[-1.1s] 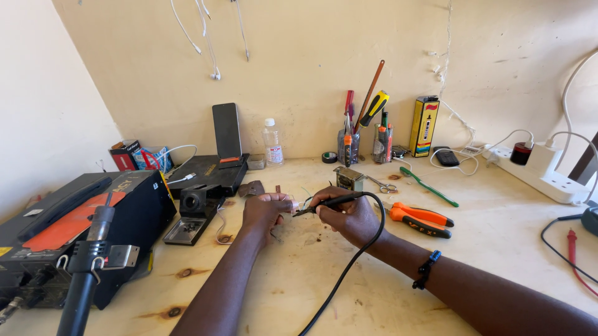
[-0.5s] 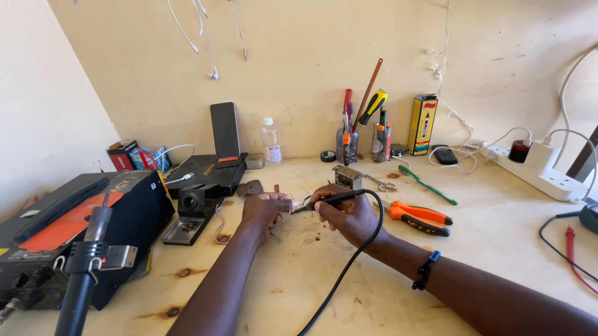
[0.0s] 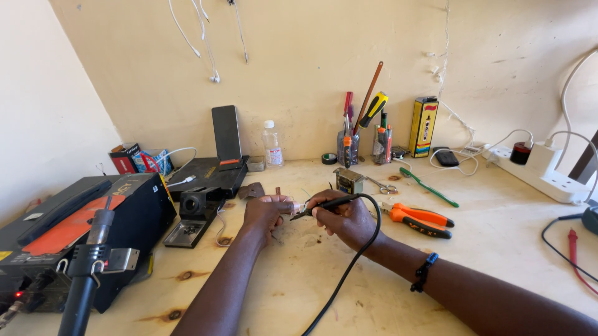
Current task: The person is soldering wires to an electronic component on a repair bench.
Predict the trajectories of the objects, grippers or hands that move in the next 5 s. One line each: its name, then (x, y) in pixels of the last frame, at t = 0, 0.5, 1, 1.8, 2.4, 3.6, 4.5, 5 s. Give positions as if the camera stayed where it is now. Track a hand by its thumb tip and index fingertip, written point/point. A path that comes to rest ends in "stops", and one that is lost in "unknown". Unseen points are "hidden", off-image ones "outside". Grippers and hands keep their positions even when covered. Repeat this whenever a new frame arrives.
black soldering iron: (331, 204) (330, 205) (347, 187) (357, 190) (337, 210) (333, 214) stops
coiled solder wire: (222, 236) (222, 236) (222, 236) (240, 245) (235, 247) stops
left hand: (295, 204)/(289, 201) (296, 207)/(289, 201) (288, 199)/(286, 205) (274, 217)/(273, 208) (273, 225)/(272, 219) (276, 226)/(276, 219) stops
right hand: (316, 211)/(308, 206) (315, 212)/(308, 207) (334, 189)/(328, 185) (341, 191)/(337, 181) (323, 214)/(318, 207) (320, 219)/(316, 211) stops

